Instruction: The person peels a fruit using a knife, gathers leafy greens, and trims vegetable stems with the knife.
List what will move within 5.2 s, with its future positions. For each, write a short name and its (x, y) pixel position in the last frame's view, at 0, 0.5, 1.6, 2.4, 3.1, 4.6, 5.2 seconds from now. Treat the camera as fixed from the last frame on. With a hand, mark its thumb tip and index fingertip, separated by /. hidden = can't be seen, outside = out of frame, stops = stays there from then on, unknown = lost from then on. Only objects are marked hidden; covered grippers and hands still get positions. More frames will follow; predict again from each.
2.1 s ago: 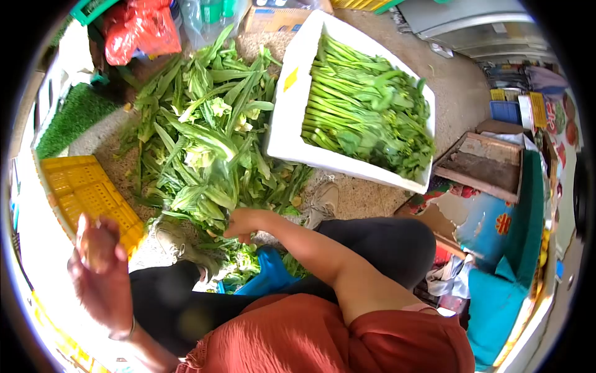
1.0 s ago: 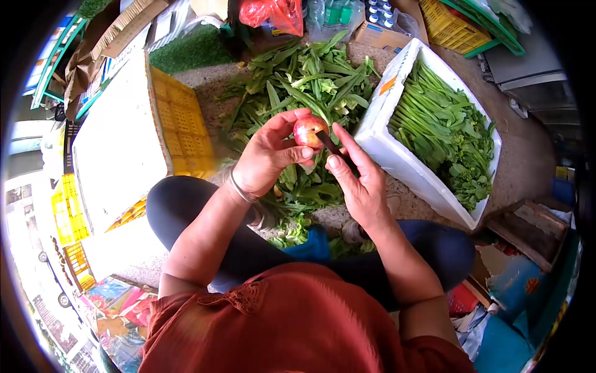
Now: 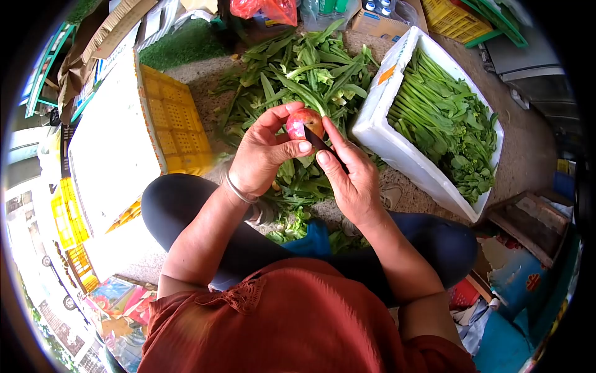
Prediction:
round red fruit: (304, 126) (305, 129) (307, 137) (301, 146) (305, 140) stops
left hand: (308, 146)/(301, 106) (307, 146)/(303, 110) (286, 115)/(313, 117) (279, 116)/(312, 135) (280, 114)/(314, 123) (282, 124)/(314, 127) (298, 147)/(318, 128)
right hand: (324, 154)/(329, 118) (328, 151)/(329, 123) (332, 152)/(325, 128) stops

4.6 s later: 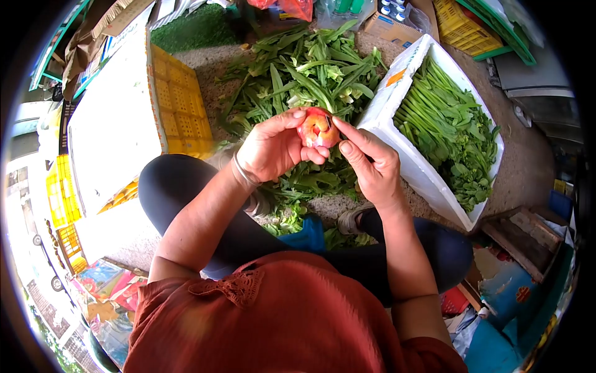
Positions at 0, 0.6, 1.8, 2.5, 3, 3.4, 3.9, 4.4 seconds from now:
round red fruit: (318, 130) (316, 130) (309, 162) (313, 139) (313, 145) (316, 142) (317, 139) (315, 149)
small dark-bladed knife with green handle: (339, 133) (337, 142) (334, 158) (337, 143) (341, 149) (342, 143) (339, 143) (338, 151)
left hand: (297, 110)/(327, 117) (311, 134)/(330, 119) (300, 156)/(331, 150) (305, 125)/(323, 123) (306, 138)/(331, 131) (307, 134)/(329, 125) (305, 127)/(327, 120) (306, 139)/(332, 130)
right hand: (343, 146)/(337, 121) (337, 149)/(336, 119) (336, 167)/(325, 143) (338, 154)/(334, 123) (342, 151)/(336, 125) (343, 153)/(335, 133) (342, 153)/(335, 129) (338, 159)/(333, 131)

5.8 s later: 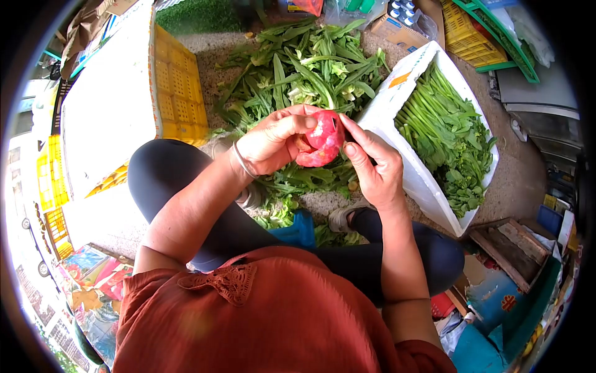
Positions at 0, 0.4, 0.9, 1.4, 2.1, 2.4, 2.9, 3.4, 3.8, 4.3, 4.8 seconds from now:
round red fruit: (323, 131) (328, 133) (326, 149) (327, 128) (328, 145) (326, 151) (327, 130) (328, 134) (330, 142) (326, 149) (327, 135)
small dark-bladed knife with green handle: (346, 137) (351, 139) (355, 148) (354, 141) (354, 147) (353, 149) (353, 143) (354, 140) (355, 143) stops
left hand: (311, 117)/(327, 115) (315, 127)/(334, 114) (315, 145)/(338, 125) (312, 117)/(333, 116) (316, 139)/(340, 126) (315, 145)/(340, 127) (312, 117)/(333, 117) (314, 126)/(336, 121) (315, 139)/(339, 121) (314, 148)/(338, 124) (311, 115)/(331, 114)
right hand: (346, 146)/(346, 117) (351, 147)/(347, 122) (355, 157)/(345, 134) (350, 147)/(349, 118) (352, 155)/(345, 127) (353, 157)/(345, 135) (348, 151)/(352, 115) (355, 149)/(351, 125) (354, 153)/(350, 126) (355, 156)/(344, 136) (349, 155)/(352, 120)

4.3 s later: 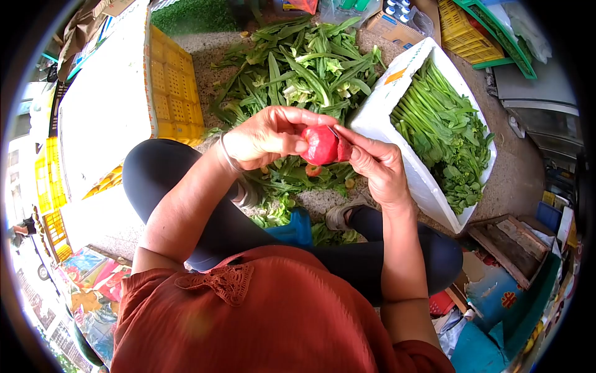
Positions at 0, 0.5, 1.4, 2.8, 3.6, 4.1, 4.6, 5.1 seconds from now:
round red fruit: (319, 145) (321, 131) (321, 141) (322, 127) (323, 121) (325, 127) (320, 125) (318, 125)
small dark-bladed knife with green handle: (345, 142) (348, 141) (348, 145) (343, 137) (346, 130) (352, 146) (340, 133) (340, 137)
left hand: (306, 144)/(331, 120) (304, 111)/(325, 109) (303, 130)/(328, 117) (318, 136)/(321, 107) (324, 143)/(323, 103) (321, 145)/(329, 106) (320, 132)/(323, 108) (315, 140)/(321, 107)
right hand: (349, 151)/(337, 131) (343, 150)/(345, 115) (345, 152)/(340, 122) (338, 147)/(343, 115) (347, 137)/(341, 116) (354, 136)/(341, 117) (338, 140)/(340, 117) (337, 143)/(340, 118)

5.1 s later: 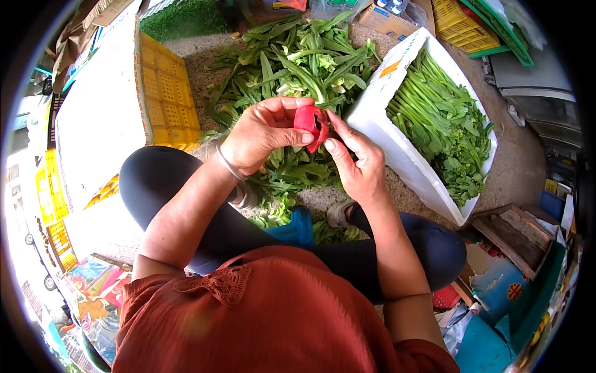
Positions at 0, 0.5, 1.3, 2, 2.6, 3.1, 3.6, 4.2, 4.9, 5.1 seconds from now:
round red fruit: (309, 123) (311, 122) (315, 127) (314, 119) (308, 110) (308, 115) (308, 118) (314, 122) (311, 113) (311, 115)
small dark-bladed knife with green handle: (332, 134) (337, 129) (342, 136) (343, 134) (333, 130) (322, 130) (325, 130) (337, 119) (322, 132) (325, 131)
left hand: (307, 139)/(311, 104) (311, 144)/(313, 103) (314, 148)/(320, 112) (313, 145)/(315, 103) (298, 114)/(308, 97) (305, 124)/(306, 103) (303, 123)/(307, 107) (308, 129)/(309, 109) (299, 119)/(310, 101) (298, 119)/(308, 102)
right hand: (329, 141)/(332, 114) (338, 135)/(333, 113) (344, 134)/(331, 121) (345, 131)/(333, 135) (327, 134)/(338, 104) (318, 136)/(330, 106) (322, 135)/(327, 110) (338, 127)/(335, 107) (320, 142)/(333, 104) (322, 138)/(332, 103)

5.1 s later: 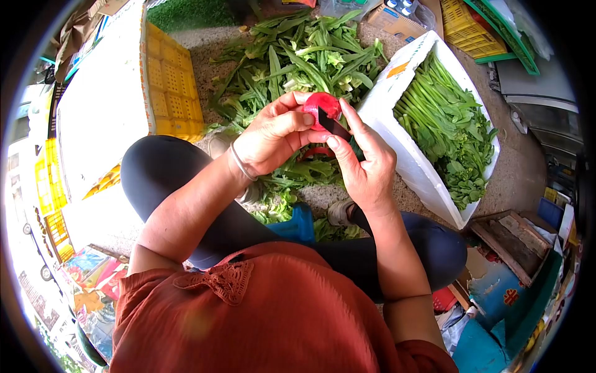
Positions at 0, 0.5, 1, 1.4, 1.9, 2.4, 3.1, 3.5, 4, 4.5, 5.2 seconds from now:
round red fruit: (322, 111) (324, 116) (317, 104) (416, 295) hidden hidden (442, 166) (412, 116) (415, 123) (416, 128) (418, 133)
small dark-bladed knife with green handle: (336, 128) (360, 112) (366, 111) (368, 123) (358, 130) (352, 132) hidden hidden hidden hidden hidden
left hand: (309, 115)/(320, 98) (309, 120)/(328, 101) (295, 98)/(328, 92) (342, 344)/(413, 205) outside outside/(471, 345) (419, 131)/(432, 148) (379, 82)/(408, 105) (386, 97)/(406, 108) (388, 104)/(404, 114) (391, 107)/(406, 117)
right hand: (333, 135)/(345, 100) (361, 119)/(362, 96) (365, 118)/(368, 100) (361, 119)/(365, 105) (349, 125)/(356, 110) (343, 125)/(346, 112) (335, 139)/(344, 118) (337, 141)/(334, 123) (337, 145)/(334, 132) (334, 150)/(333, 138) (328, 149)/(331, 142)

